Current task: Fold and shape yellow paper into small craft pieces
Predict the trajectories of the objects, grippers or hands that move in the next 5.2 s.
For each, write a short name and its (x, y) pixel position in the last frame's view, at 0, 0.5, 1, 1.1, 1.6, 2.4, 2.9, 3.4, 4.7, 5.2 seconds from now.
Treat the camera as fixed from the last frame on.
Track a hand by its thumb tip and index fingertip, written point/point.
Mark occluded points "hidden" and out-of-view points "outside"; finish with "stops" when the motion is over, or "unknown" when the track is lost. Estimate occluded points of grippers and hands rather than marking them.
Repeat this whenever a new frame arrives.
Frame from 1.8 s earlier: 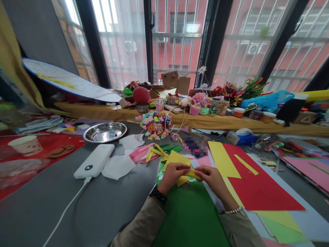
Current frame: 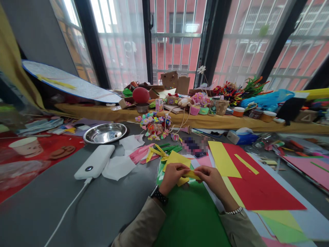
left hand: (189, 169)/(190, 170) (192, 172)/(193, 173) (189, 170)/(190, 171) (189, 170)/(191, 171) (187, 167)/(188, 168) (187, 166)/(187, 167) (187, 166)/(188, 167) (187, 167)/(188, 169) (190, 167)/(190, 171) (195, 174)/(192, 178)
right hand: (195, 172)/(194, 173) (193, 172)/(195, 176) (195, 170)/(196, 175) (195, 170)/(196, 174) (198, 168)/(196, 171) (199, 167)/(198, 170) (199, 166)/(197, 169) (197, 169)/(198, 173) (192, 172)/(192, 176) (196, 168)/(197, 172)

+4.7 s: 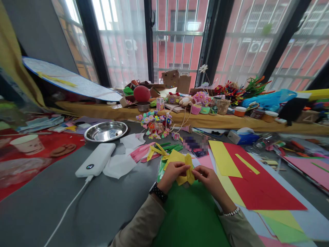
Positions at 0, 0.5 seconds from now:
folded yellow paper strip: (189, 169) (192, 176)
left hand: (191, 166)/(191, 170) (196, 173)/(192, 177)

